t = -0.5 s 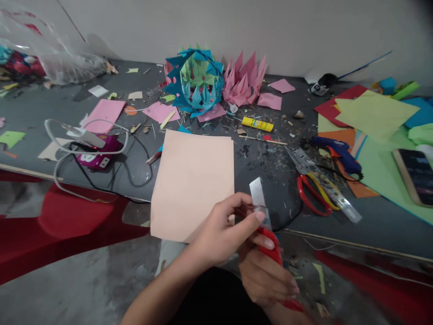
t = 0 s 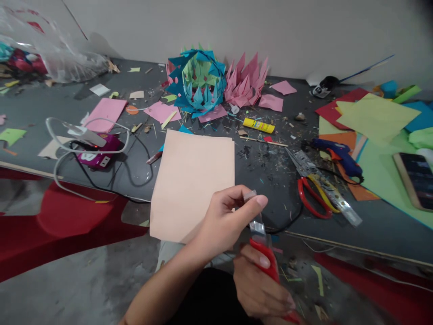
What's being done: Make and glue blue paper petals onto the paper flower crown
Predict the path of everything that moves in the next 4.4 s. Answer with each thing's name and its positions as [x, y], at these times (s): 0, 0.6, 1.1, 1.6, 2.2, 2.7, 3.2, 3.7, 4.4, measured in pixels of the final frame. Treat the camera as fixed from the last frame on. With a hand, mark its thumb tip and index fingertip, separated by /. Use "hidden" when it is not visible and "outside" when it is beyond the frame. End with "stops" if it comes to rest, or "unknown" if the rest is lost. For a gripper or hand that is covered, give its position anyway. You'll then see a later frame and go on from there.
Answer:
red and black utility knife: [266, 256] [265, 255] [251, 251] [251, 255] [264, 261] [274, 258] [268, 258] [265, 261] [264, 261]
left hand: [265, 195]/[256, 214] [244, 198]/[252, 200] [248, 202]/[245, 207] [246, 210]/[240, 217] [243, 203]/[249, 206] [244, 199]/[251, 200] [255, 204]/[252, 206] [255, 202]/[252, 208] [252, 202]/[249, 210]

